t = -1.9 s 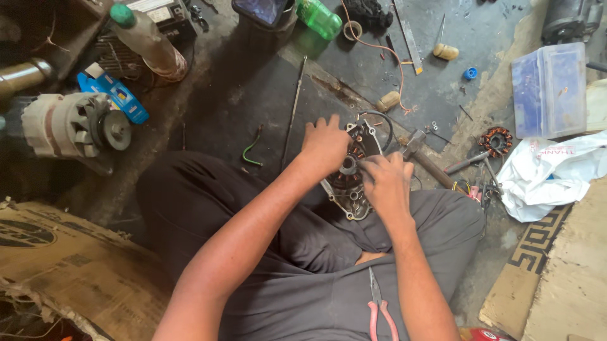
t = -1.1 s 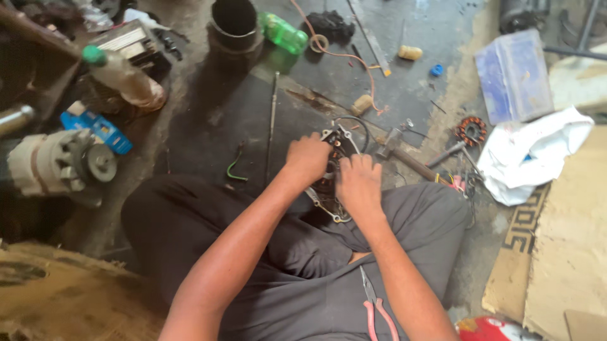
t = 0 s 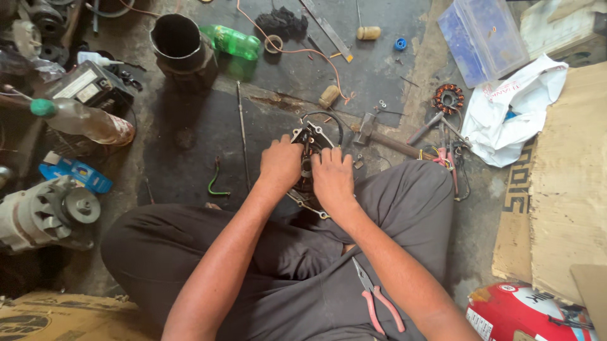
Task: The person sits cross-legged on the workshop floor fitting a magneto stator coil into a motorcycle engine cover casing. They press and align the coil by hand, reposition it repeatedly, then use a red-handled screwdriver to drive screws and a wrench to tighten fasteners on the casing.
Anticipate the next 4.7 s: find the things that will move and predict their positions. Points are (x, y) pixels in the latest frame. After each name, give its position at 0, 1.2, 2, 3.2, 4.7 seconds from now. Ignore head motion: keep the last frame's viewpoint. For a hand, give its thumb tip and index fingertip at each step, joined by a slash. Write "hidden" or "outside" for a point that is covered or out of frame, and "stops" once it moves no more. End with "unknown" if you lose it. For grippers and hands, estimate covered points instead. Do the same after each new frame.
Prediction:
engine cover casing with stator coil: (308, 170) (311, 174) (329, 172) stops
short black tool bit: (314, 45) (330, 46) (332, 164) hidden hidden
left hand: (296, 158)/(297, 154) (252, 140)/(241, 129) (323, 168)/(328, 154) (335, 167)/(334, 154) (324, 161)/(324, 148)
right hand: (319, 169)/(319, 162) (321, 53)/(329, 44) (344, 171)/(339, 156) (342, 162)/(346, 156) (329, 157)/(339, 154)

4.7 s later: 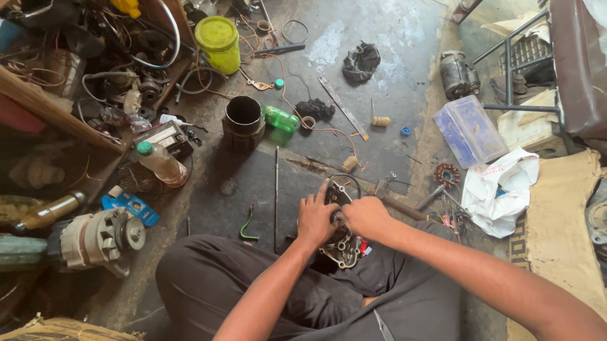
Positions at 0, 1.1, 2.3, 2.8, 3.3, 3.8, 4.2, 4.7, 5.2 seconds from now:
left hand: (337, 221)/(338, 209) (335, 211)/(321, 192) (327, 216)/(321, 194) (326, 214)/(323, 195) (324, 204)/(330, 203) (323, 202)/(329, 202) (323, 203)/(328, 203) (323, 203)/(327, 202) (328, 198)/(327, 192)
right hand: (342, 217)/(352, 216) (344, 221)/(339, 211) (336, 222)/(336, 219) (339, 221)/(332, 212) (334, 222)/(332, 208) (337, 217)/(333, 213) (334, 222)/(327, 216) (333, 226)/(336, 221) (355, 207)/(360, 200)

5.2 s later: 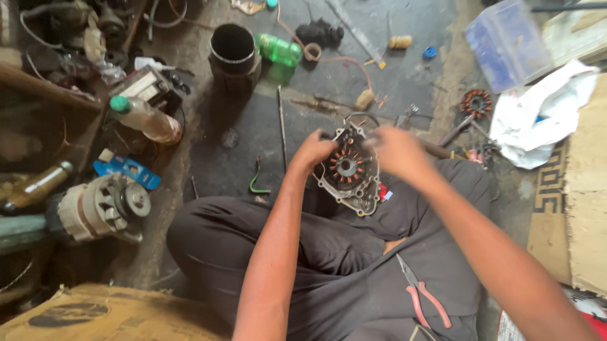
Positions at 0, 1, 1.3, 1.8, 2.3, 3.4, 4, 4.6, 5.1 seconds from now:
engine cover casing with stator coil: (348, 169) (341, 181) (342, 180) (340, 180) (339, 177) (331, 182) (339, 177) stops
left hand: (340, 141)/(338, 135) (338, 150)/(331, 134) (339, 148)/(335, 122) (334, 148)/(339, 142) (329, 143)/(322, 128) (321, 149)/(319, 143) (328, 146)/(323, 145) (336, 144)/(332, 140) (339, 140)/(335, 137)
right hand: (370, 149)/(375, 140) (358, 173)/(351, 148) (357, 172)/(353, 148) (355, 173)/(352, 150) (357, 170)/(348, 147) (380, 156)/(373, 139) (405, 162)/(410, 147) (346, 170)/(349, 148) (364, 161)/(363, 145)

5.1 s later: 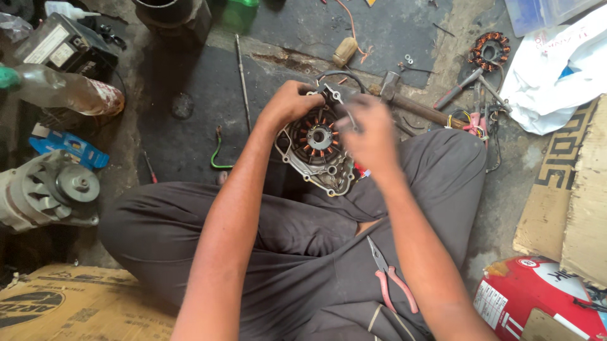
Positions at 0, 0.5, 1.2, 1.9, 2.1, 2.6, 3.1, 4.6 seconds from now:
engine cover casing with stator coil: (321, 142) (325, 140) (332, 142) (333, 142) stops
left hand: (322, 99)/(319, 95) (326, 101)/(321, 98) (335, 98)/(330, 99) (338, 97)/(333, 99) (340, 96)/(335, 98) stops
right hand: (347, 126)/(347, 107) (376, 132)/(389, 119) (360, 121)/(356, 102) (339, 124)/(340, 118) (337, 119)/(341, 114) (346, 122)/(343, 109) (343, 125)/(337, 114) (349, 120)/(347, 109)

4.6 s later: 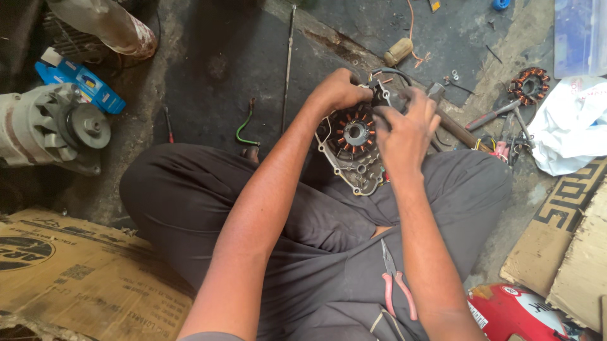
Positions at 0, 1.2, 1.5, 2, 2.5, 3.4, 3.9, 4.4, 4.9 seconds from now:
left hand: (374, 96)/(362, 94) (373, 95)/(364, 92) (371, 96)/(361, 94) (374, 94)/(364, 88) (371, 97)/(363, 95) (365, 98)/(367, 85) (368, 97)/(371, 89) (365, 98)/(368, 88) (350, 103)/(359, 87)
right hand: (376, 121)/(377, 110) (378, 120)/(376, 103) (375, 116)/(377, 105) (376, 119)/(376, 106) (373, 115)/(375, 109) (365, 108)/(390, 98) (372, 110)/(376, 96) (368, 107)/(373, 99) (366, 106)/(373, 94)

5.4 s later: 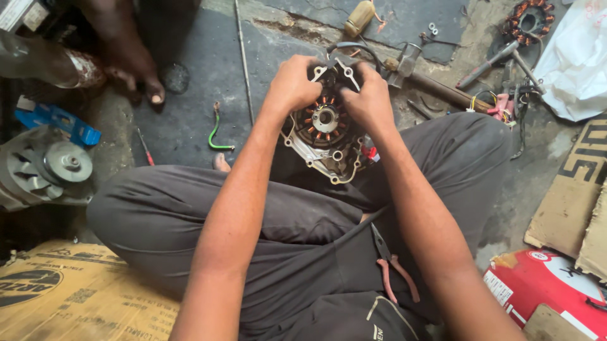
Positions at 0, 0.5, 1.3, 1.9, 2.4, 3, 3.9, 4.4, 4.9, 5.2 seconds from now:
engine cover casing with stator coil: (326, 123) (324, 124) (313, 126) (306, 125) (310, 125) (310, 124) (312, 126) (322, 123) (333, 121) (336, 121)
metal T-handle socket wrench: (491, 63) (491, 63) (491, 63) (491, 63) (482, 70) (513, 81) hidden hidden (532, 128) (532, 128)
spare copper stator coil with wires: (530, 20) (530, 20) (530, 20) (530, 20) (530, 20) (525, 38) (550, 22) stops
left hand: (315, 83)/(323, 64) (317, 80)/(322, 66) (314, 84)/(317, 71) (311, 83)/(316, 74) (314, 83)/(318, 73) (315, 83)/(314, 66) (319, 85)/(313, 65) (329, 83)/(328, 69) (344, 78)/(341, 59) (346, 77)/(348, 59)
right hand: (341, 85)/(348, 67) (348, 93)/(347, 77) (334, 89)/(340, 75) (332, 96)/(340, 78) (496, 83)/(509, 59) (508, 87)/(521, 65) (495, 59)/(511, 47) (514, 47)/(532, 31) (376, 89)/(376, 76) (351, 95)/(350, 83)

